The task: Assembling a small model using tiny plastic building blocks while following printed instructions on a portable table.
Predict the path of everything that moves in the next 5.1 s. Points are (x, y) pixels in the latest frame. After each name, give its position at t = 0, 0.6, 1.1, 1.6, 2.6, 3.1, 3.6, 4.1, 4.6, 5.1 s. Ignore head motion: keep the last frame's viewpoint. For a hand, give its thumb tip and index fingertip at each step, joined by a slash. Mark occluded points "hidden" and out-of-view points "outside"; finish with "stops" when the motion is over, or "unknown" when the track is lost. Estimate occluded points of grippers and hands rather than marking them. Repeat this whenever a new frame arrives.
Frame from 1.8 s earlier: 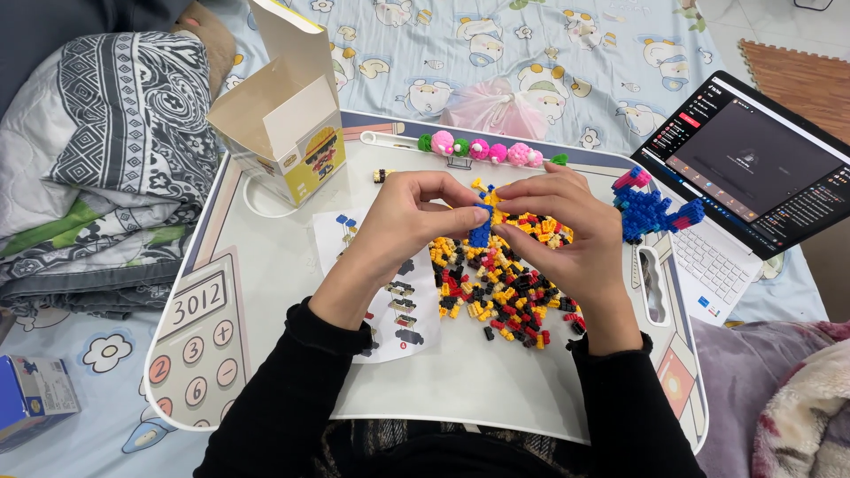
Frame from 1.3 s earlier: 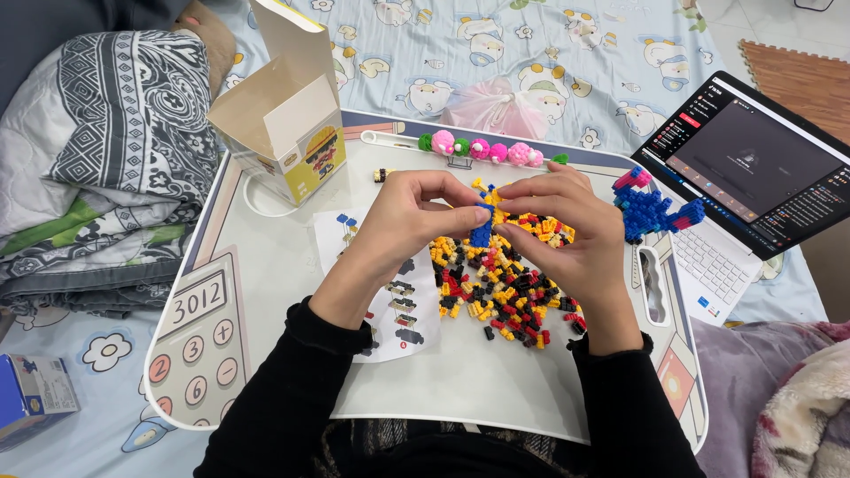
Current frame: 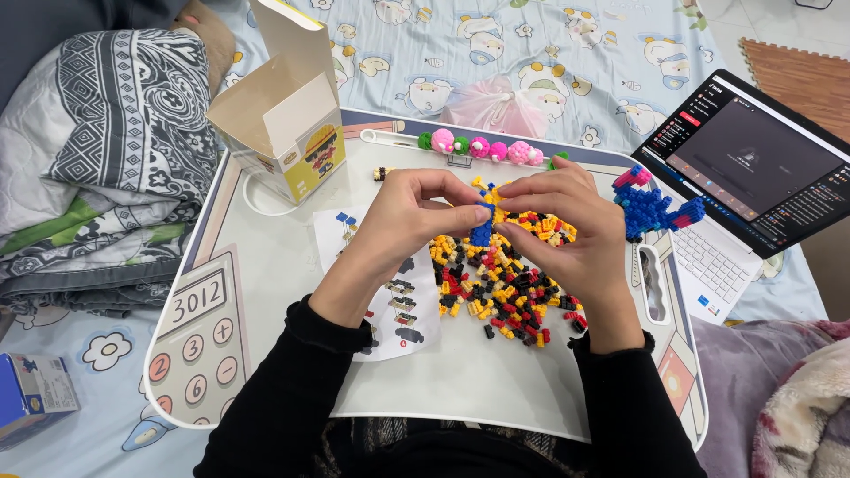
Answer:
small blue block assembly: (482, 226) (481, 226) (492, 210) (496, 221) (494, 233) (482, 236) (479, 231) stops
tiny yellow brick: hidden hidden (507, 207) (518, 203) (518, 231) (517, 223) (513, 218) stops
left hand: (487, 216)/(484, 202) (486, 217)/(483, 202) (495, 223)/(495, 194) (500, 223)/(502, 199) (506, 240)/(512, 223) (490, 213)/(504, 221) (484, 206)/(495, 215) (475, 197)/(491, 209) (481, 205)/(499, 213) (484, 202)/(499, 214)
right hand: (498, 228)/(500, 207) (495, 226)/(496, 210) (502, 221)/(506, 192) (522, 209)/(517, 183) (522, 232)/(519, 223) (523, 224)/(521, 211) (518, 216)/(517, 208) stops

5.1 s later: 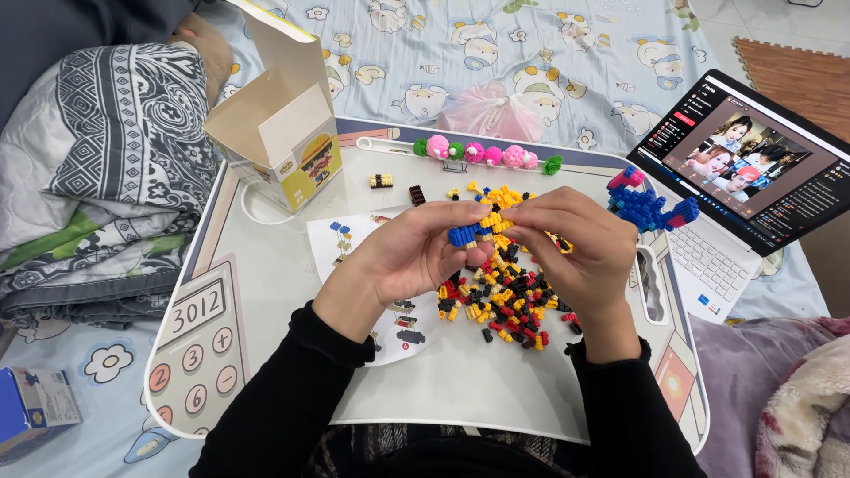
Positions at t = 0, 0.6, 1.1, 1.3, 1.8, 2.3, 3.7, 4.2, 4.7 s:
small blue block assembly: (467, 234) (470, 236) (473, 236) (482, 225) (491, 215) (488, 211) (402, 168) (418, 179) (418, 181)
tiny yellow brick: (501, 224) (501, 223) (525, 212) (542, 202) (546, 197) (534, 194) hidden hidden (442, 345)
left hand: (477, 208)/(492, 219) (480, 209)/(490, 219) (483, 205)/(499, 218) (491, 215)/(503, 207) (503, 239)/(504, 197) (505, 233)/(502, 201) (410, 163)/(410, 142) (428, 177)/(429, 156) (429, 176)/(429, 159)
right hand: (508, 223)/(508, 216) (509, 221)/(509, 217) (527, 214)/(520, 206) (548, 206)/(526, 200) (555, 204)/(540, 190) (546, 197)/(535, 175) (451, 294)/(449, 295) (448, 351)/(448, 349) (445, 355)/(448, 344)

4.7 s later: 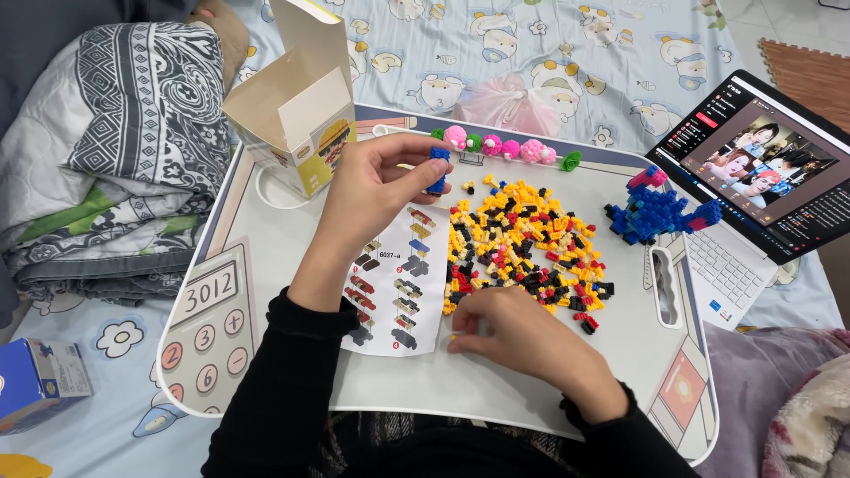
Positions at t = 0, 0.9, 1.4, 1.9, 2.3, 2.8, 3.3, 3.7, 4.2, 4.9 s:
small blue block assembly: (438, 170) (439, 174) (439, 175) (439, 176) (448, 179) (472, 212) (489, 210) (493, 214) (499, 214) (483, 209)
tiny yellow brick: hidden hidden hidden hidden hidden (509, 257) (519, 217) hidden hidden hidden
left hand: (450, 166)/(450, 148) (448, 170)/(452, 150) (448, 170)/(451, 151) (448, 170)/(452, 147) (451, 182)/(457, 160) (466, 196)/(491, 194) (491, 231)/(504, 194) (502, 235)/(511, 203) (507, 219)/(512, 203) (500, 230)/(503, 197)
right hand: (455, 347)/(458, 337) (495, 249)/(496, 241) (500, 246)/(497, 231) (508, 232)/(499, 223) (483, 339)/(475, 333) (507, 273)/(502, 252) (515, 228)/(520, 203) (543, 205)/(543, 187) (514, 226)/(517, 203) (483, 332)/(473, 326)

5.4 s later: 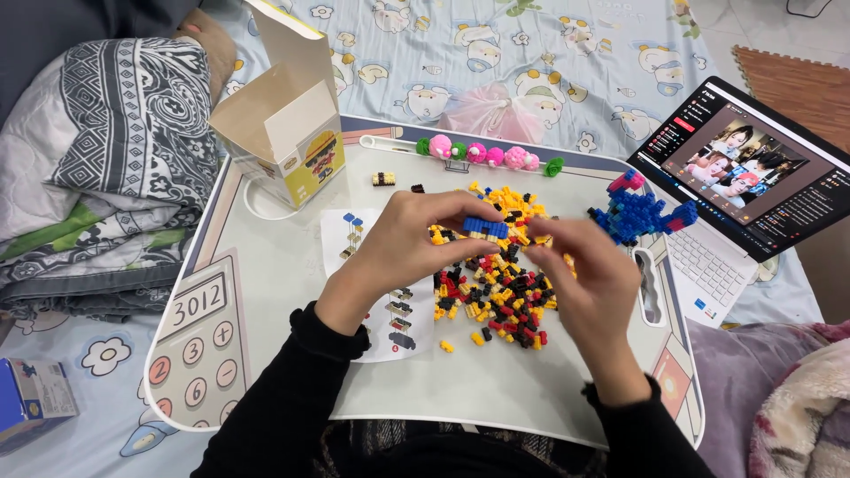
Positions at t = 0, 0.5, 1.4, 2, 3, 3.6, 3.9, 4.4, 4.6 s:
small blue block assembly: (485, 230) (469, 217) (443, 175) (440, 176) (442, 178) (458, 181) (460, 182) (464, 200) (468, 206)
tiny yellow brick: (446, 347) (446, 347) (446, 347) (444, 343) (467, 316) (466, 312) (477, 297) (514, 226) (509, 222)
left hand: (495, 249)/(503, 215) (481, 235)/(482, 208) (460, 192)/(457, 167) (454, 188)/(457, 169) (453, 190)/(452, 167) (460, 202)/(457, 156) (468, 211)/(467, 159) (474, 219)/(475, 181) (476, 225)/(478, 189)
right hand: (528, 245)/(530, 224) (496, 214)/(490, 201) (448, 345)/(456, 343) (442, 349)/(448, 344) (466, 328)/(458, 310) (469, 323)/(459, 303) (486, 306)/(476, 291) (514, 237)/(514, 213) (512, 230)/(511, 209)

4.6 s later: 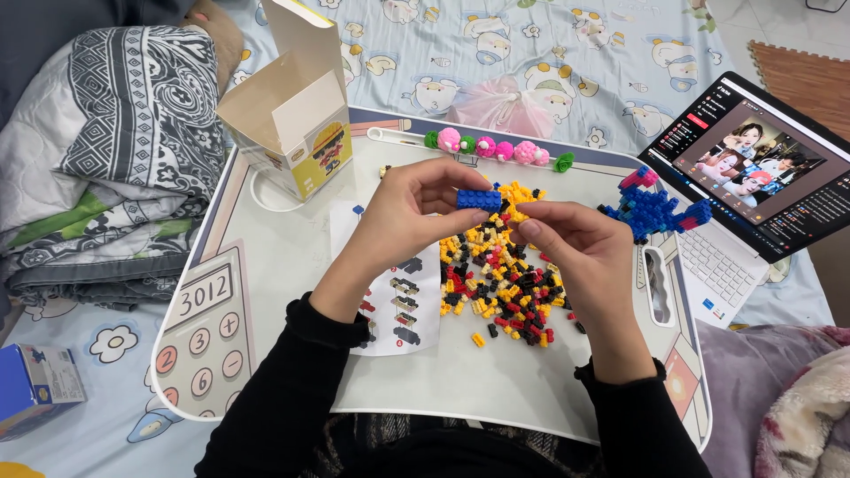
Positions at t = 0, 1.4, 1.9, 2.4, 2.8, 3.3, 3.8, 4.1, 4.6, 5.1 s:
small blue block assembly: (478, 200) (498, 207) (490, 197) (486, 191) (486, 195) (489, 199) stops
tiny yellow brick: (519, 218) (510, 195) (518, 201) (515, 203) (514, 204) stops
left hand: (486, 219)/(488, 183) (496, 210)/(504, 183) (489, 206)/(496, 179) (487, 201)/(492, 175) (484, 210)/(488, 181) (489, 217)/(488, 182) (494, 224)/(489, 192) stops
right hand: (522, 225)/(521, 204) (517, 207)/(517, 191) (523, 208)/(521, 189) (517, 213)/(519, 192) (515, 211)/(516, 193) (513, 206)/(508, 189) stops

